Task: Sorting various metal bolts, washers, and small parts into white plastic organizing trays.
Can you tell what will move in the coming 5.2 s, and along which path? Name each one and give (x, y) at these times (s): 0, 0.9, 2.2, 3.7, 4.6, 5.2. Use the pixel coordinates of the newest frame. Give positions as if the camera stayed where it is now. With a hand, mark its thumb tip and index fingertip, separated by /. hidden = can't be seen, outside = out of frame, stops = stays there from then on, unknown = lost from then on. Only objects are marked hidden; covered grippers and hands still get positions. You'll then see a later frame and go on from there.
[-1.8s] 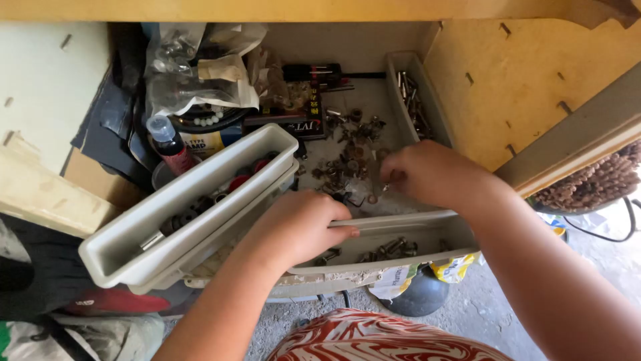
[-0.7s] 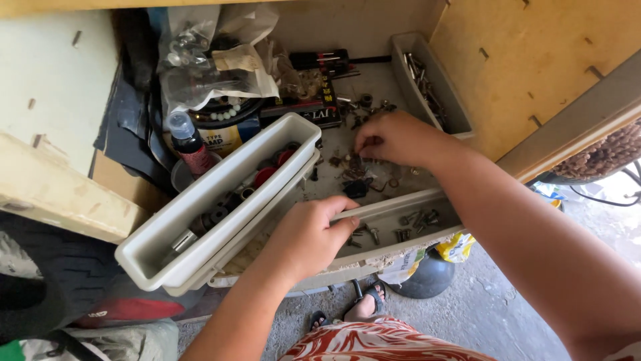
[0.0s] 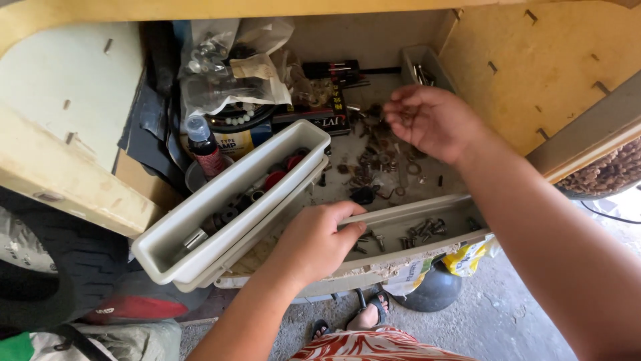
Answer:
white plastic tray with bolts and nuts: (411, 229) (410, 225) (414, 230) (414, 230) (414, 230) (426, 234)
white plastic tray with red parts and bushings: (231, 200) (231, 200) (231, 200) (236, 224) (216, 203) (216, 203)
left hand: (364, 226)/(365, 218) (367, 224)/(368, 216) (343, 231)/(334, 205) (223, 279)/(221, 257) (342, 217)/(345, 199) (368, 235)/(369, 222)
right hand: (409, 97)/(401, 97) (392, 178)/(386, 166) (397, 165)/(391, 149) (275, 195)/(248, 213) (490, 97)/(460, 87) (481, 208)/(459, 207)

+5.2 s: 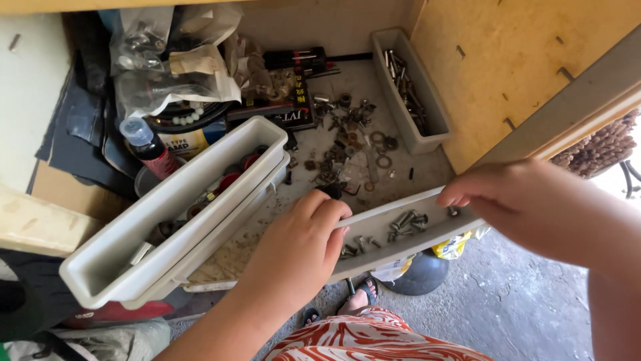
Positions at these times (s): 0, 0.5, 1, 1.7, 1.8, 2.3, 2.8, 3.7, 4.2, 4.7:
white plastic tray with bolts and nuts: (401, 229) (388, 232) (384, 235) (355, 245) stops
white plastic tray with red parts and bushings: (177, 209) (177, 209) (177, 209) (177, 209) (177, 209) (204, 196) (205, 203) (199, 208) stops
left hand: (340, 233)/(340, 220) (342, 231)/(340, 218) (342, 228)/(338, 216) (306, 218)/(308, 198) (267, 210)/(267, 190) (189, 243)/(140, 170) (188, 248)/(121, 181) (181, 251)/(111, 188) (183, 256)/(96, 194) (186, 257)/(96, 192)
right hand: (458, 198)/(437, 197) (418, 233)/(413, 231) (430, 238)/(429, 232) (412, 199)/(398, 186) (400, 183)/(387, 172) (375, 93)/(362, 83) (395, 150)/(384, 144) (206, 213)/(194, 192) (211, 207)/(228, 196) (213, 199)/(215, 189)

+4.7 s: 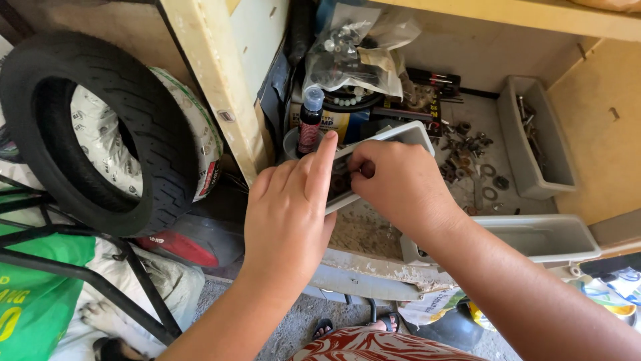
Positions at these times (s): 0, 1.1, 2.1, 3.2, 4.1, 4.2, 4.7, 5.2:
white plastic tray with red parts and bushings: (343, 178) (345, 175) (345, 175) (347, 174) (356, 169) (356, 169) (346, 170) (326, 172)
left hand: (329, 213)/(331, 133) (335, 205)/(336, 136) (326, 205)/(336, 136) (327, 202)/(337, 141) (331, 204)/(343, 144) (330, 205)/(343, 144) (329, 205)/(335, 137) (337, 197)/(327, 155)
right hand: (356, 177)/(357, 170) (447, 188)/(448, 180) (369, 178)/(377, 176) (363, 186)/(361, 186) (360, 215)/(345, 201) (358, 217)/(346, 204) (339, 226)/(340, 208) (365, 177)/(359, 165)

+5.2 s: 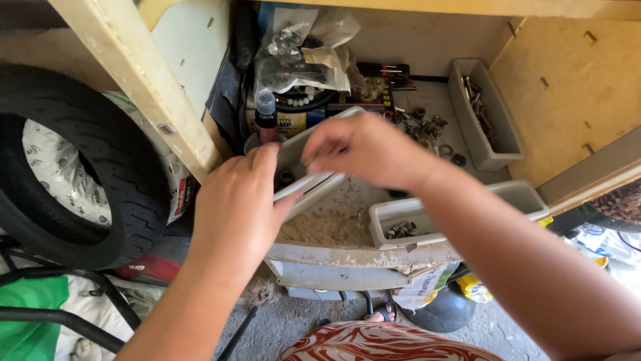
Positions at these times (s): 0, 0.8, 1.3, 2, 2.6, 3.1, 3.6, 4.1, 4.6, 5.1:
white plastic tray with bolts and nuts: (451, 216) (451, 216) (467, 224) (463, 229) (456, 220) (440, 216) stops
white plastic tray with red parts and bushings: (288, 170) (266, 175) stops
left hand: (293, 194)/(275, 155) (370, 197)/(367, 151) (421, 277)/(401, 213) (413, 278)/(396, 214) (424, 258)/(396, 203) (418, 256)/(389, 201) (420, 253)/(390, 202) stops
right hand: (316, 170)/(310, 160) (487, 198)/(477, 187) (519, 237)/(500, 205) (522, 205)/(494, 193) (415, 172)/(401, 155) (400, 169)/(392, 154) (473, 195)/(450, 186) (382, 174)/(366, 169) (487, 197)/(467, 198) (398, 168)/(379, 162)

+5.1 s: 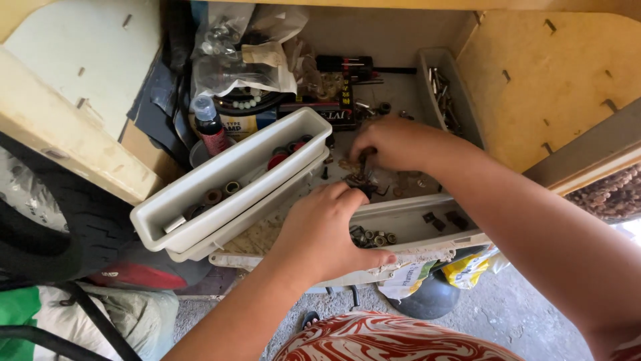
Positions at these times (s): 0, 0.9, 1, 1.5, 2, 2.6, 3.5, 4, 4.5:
white plastic tray with bolts and nuts: (411, 225) (408, 225) (409, 223) (414, 225) (413, 226) (413, 235) (410, 226) (413, 227) (397, 229)
right hand: (374, 166)/(355, 160) (374, 164)/(368, 149) (380, 176)/(374, 167) (396, 149)/(388, 142) (387, 161)/(385, 149) (375, 231)/(358, 227) (393, 162)/(386, 151) (481, 213)/(464, 215) (429, 228)/(412, 222)

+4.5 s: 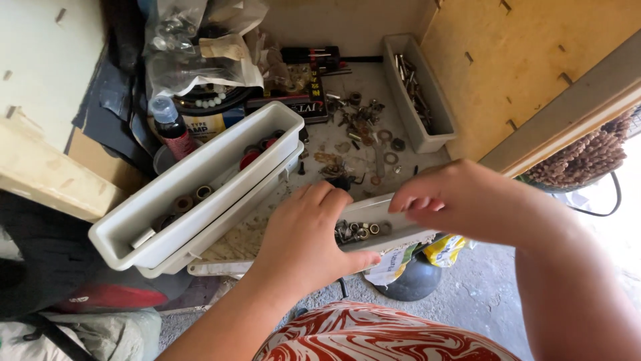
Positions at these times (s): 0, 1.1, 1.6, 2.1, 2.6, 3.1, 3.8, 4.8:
white plastic tray with bolts and nuts: (381, 225) (382, 220) (390, 221) (398, 227) stops
small brass bushing: hidden hidden hidden (375, 142) (405, 167) (398, 165) (353, 163) (349, 219)
left hand: (372, 262)/(343, 208) (378, 260)/(343, 202) (379, 262)/(345, 205) (380, 204)/(349, 179) (413, 183)/(412, 151) (410, 174)/(408, 152) (361, 167)/(358, 153) (350, 230)/(355, 205)
right hand: (412, 220)/(394, 214) (370, 138)/(361, 126) (365, 135)/(359, 128) (390, 149)/(378, 130) (417, 165)/(398, 160) (414, 158)/(396, 152) (383, 151)/(376, 144) (373, 140)/(383, 127)

